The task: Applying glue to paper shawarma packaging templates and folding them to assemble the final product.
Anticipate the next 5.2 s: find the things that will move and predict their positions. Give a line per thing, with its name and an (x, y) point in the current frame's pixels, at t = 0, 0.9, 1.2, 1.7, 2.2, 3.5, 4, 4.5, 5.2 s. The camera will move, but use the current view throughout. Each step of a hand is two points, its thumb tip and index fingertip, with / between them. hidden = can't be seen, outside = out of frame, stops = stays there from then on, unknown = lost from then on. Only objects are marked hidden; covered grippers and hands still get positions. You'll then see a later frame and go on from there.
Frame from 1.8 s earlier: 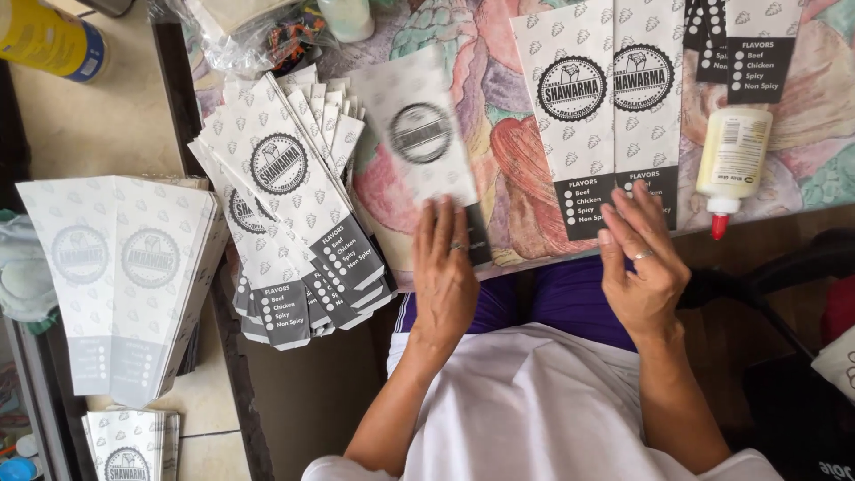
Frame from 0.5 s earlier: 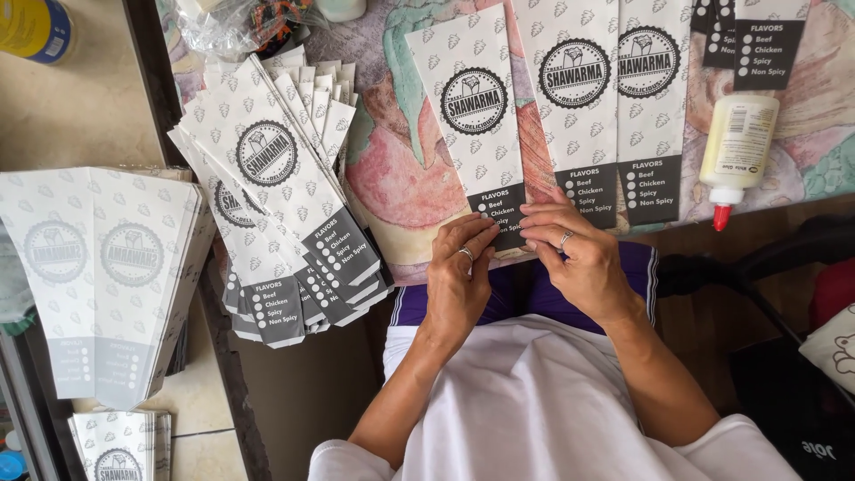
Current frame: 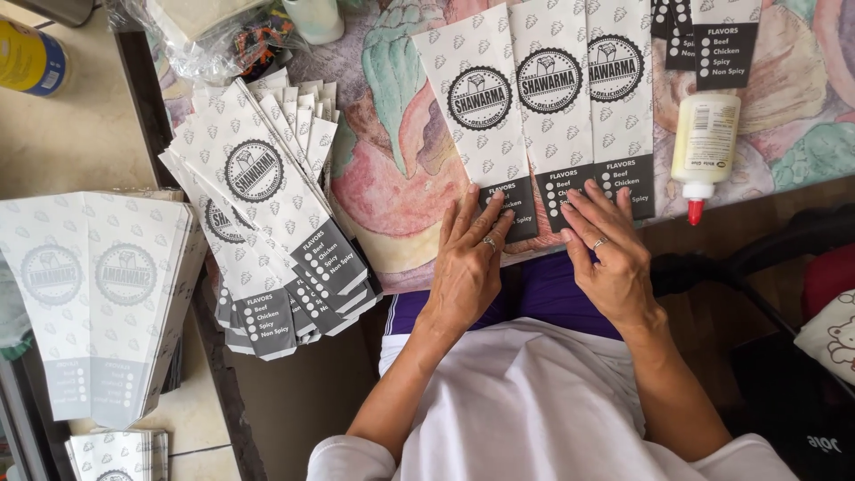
shawarma paper wrapper: (271, 191) (392, 158) (449, 138) (446, 142) (446, 142) (454, 140) stops
shawarma paper wrapper: hidden (290, 191) (290, 191) (290, 191) (290, 191) (351, 163) (398, 152) stops
left hand: (497, 241)/(512, 211) (412, 251)/(411, 196) (478, 218)/(463, 176) (473, 263)/(468, 254) (462, 249)/(462, 246) (394, 228)/(386, 201) (427, 228)/(424, 199) (424, 274)/(419, 263) (410, 260)/(414, 255)
right hand: (564, 227)/(561, 203) (515, 241)/(505, 216) (515, 242)/(507, 217) (480, 259)/(480, 252) (481, 245)/(487, 246) (486, 247)/(483, 241) (485, 249)/(481, 241) (427, 269)/(427, 262) (431, 256)/(436, 257)

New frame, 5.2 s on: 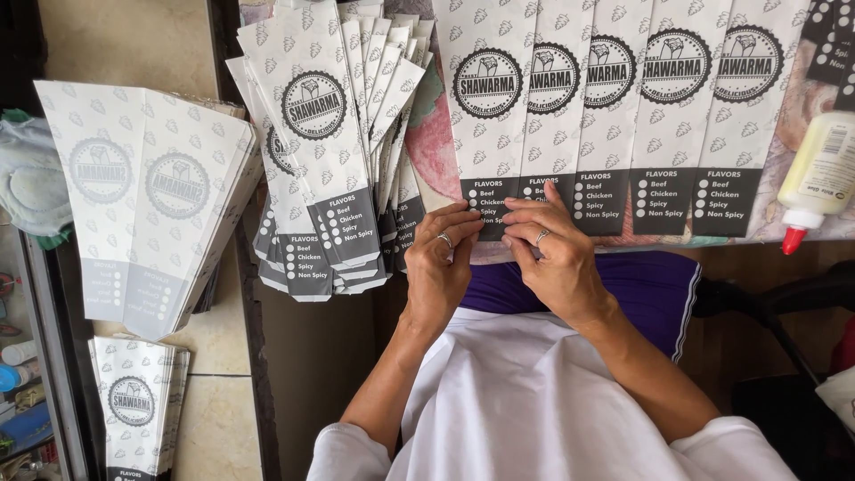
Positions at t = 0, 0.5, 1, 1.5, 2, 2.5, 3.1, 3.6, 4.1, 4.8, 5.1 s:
glue bottle with red tip: (820, 171) (820, 171) (820, 171) (820, 171) (826, 176) outside (798, 257) (820, 261) outside (842, 262) (828, 257)
left hand: (476, 230)/(483, 226) (411, 179)/(417, 156) (403, 183)/(405, 147) (457, 198)/(444, 171) (715, 218)/(715, 211) (708, 237)/(723, 204) (687, 246)/(714, 206) (696, 251)/(716, 203) (713, 227)/(717, 205) (687, 208)/(713, 205) (692, 206)/(716, 205)
right hand: (501, 231)/(506, 233) (507, 236)/(504, 233) (509, 238)/(505, 236) (659, 208)/(664, 202) (807, 199)/(841, 171) outside (781, 265)/(827, 261) (802, 269)/(852, 266) outside (828, 270)/outside (814, 264)/outside

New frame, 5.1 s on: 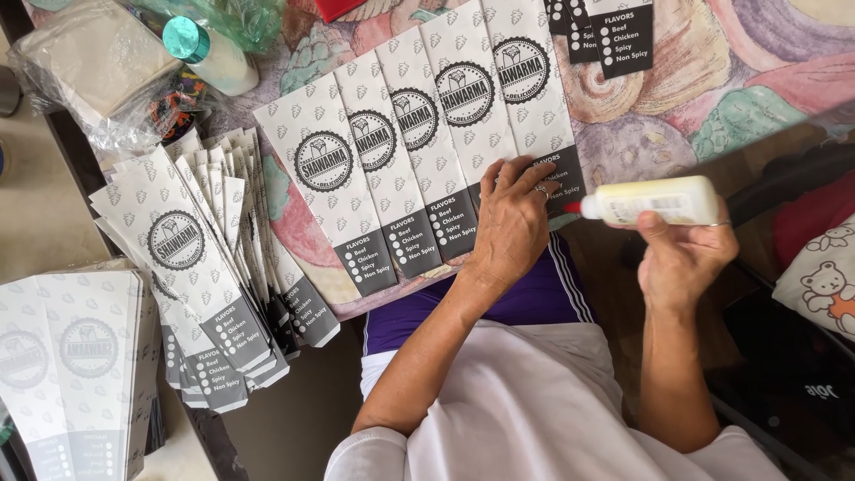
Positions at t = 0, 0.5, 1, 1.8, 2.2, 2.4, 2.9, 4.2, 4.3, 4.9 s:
glue bottle with red tip: (648, 203) (650, 209) (569, 225) (605, 217) (572, 222) (574, 221) (567, 222) (536, 232) (549, 228) (545, 229)
left hand: (533, 197)/(553, 188) (501, 220)/(503, 215) (509, 250)/(508, 217) (520, 235)/(511, 214) (504, 222)/(510, 214) (487, 219)/(509, 211) (505, 221)/(509, 208) (469, 263)/(452, 235) (464, 251)/(453, 236) (470, 249)/(455, 237)
right hand: (643, 212)/(676, 191) (653, 219)/(678, 195) (564, 237)/(591, 220) (605, 225)/(633, 207) (571, 233)/(599, 218) (573, 230)/(599, 215) (565, 232)/(590, 214) (540, 245)/(561, 221) (551, 236)/(575, 221) (550, 239)/(573, 219)

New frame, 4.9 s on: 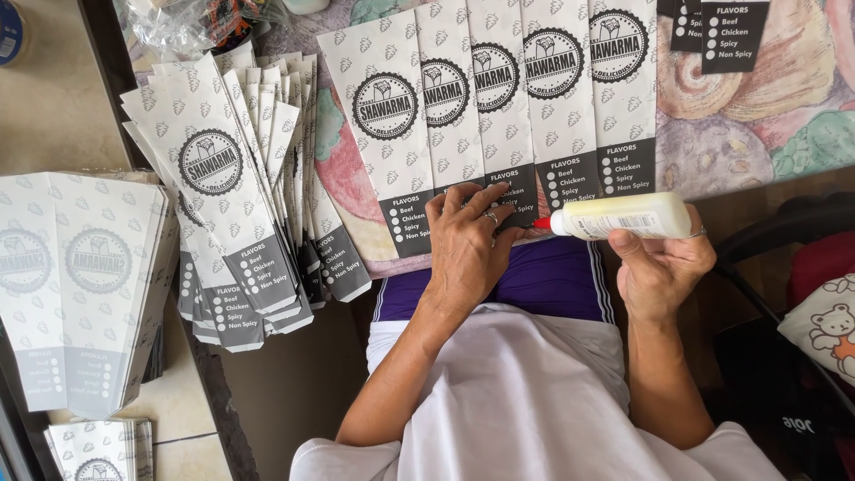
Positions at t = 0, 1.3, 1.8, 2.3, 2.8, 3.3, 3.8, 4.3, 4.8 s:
glue bottle with red tip: (619, 218) (586, 219) (515, 230) (551, 228) (569, 226) (497, 228) (506, 226) (469, 236) (697, 173)
left hand: (524, 226)/(512, 211) (459, 236)/(461, 228) (464, 260)/(460, 230) (462, 235)/(461, 228) (445, 236)/(461, 228) (411, 264)/(408, 237) (414, 261)/(409, 237) (394, 250)/(411, 237) (414, 262)/(429, 247)
right hand: (615, 229)/(643, 213) (587, 228)/(614, 203) (516, 244)/(537, 225) (546, 239)/(572, 224) (564, 236)/(592, 216) (495, 243)/(512, 221) (506, 239)/(525, 217) (474, 250)/(490, 229) (714, 174)/(711, 160)

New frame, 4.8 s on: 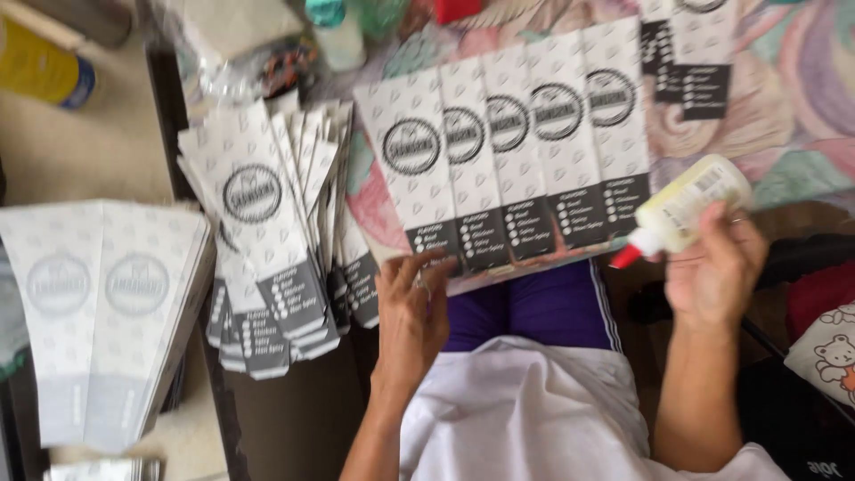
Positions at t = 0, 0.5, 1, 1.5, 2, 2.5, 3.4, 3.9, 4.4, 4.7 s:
glue bottle with red tip: (687, 207) (779, 163) (783, 148) stops
shawarma paper wrapper: (615, 126) (615, 126) (615, 126) (615, 126) (618, 126) (625, 131) (629, 131) (628, 127) stops
right hand: (701, 207)/(697, 197) (794, 161)/(815, 151) (723, 213)/(746, 185) (673, 218)/(681, 224) (662, 226)/(661, 217) (669, 230)/(667, 229) (657, 209)/(673, 206) (664, 205)/(673, 204) (605, 237)/(607, 219) (610, 236)/(611, 225)

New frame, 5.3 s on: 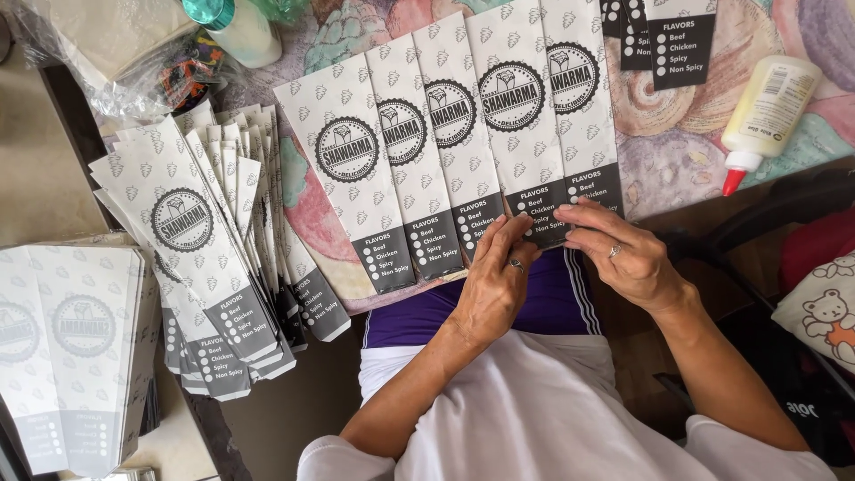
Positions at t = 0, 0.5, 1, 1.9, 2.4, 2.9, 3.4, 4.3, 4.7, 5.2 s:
left hand: (539, 247)/(531, 246) (532, 236)/(526, 244) (526, 241)/(527, 235) (525, 240)/(528, 234) (478, 272)/(475, 262) (480, 270)/(479, 266) (481, 258)/(477, 263) (482, 253)/(477, 250) (476, 267)/(481, 259) (433, 285)/(427, 276)
right hand: (564, 236)/(560, 234) (556, 227)/(566, 230) (555, 220)/(562, 218) (561, 217)/(564, 215) (496, 258)/(491, 251) (510, 258)/(506, 255) (503, 247)/(517, 253) (500, 242)/(506, 241) (508, 243)/(504, 241) (460, 275)/(452, 270)

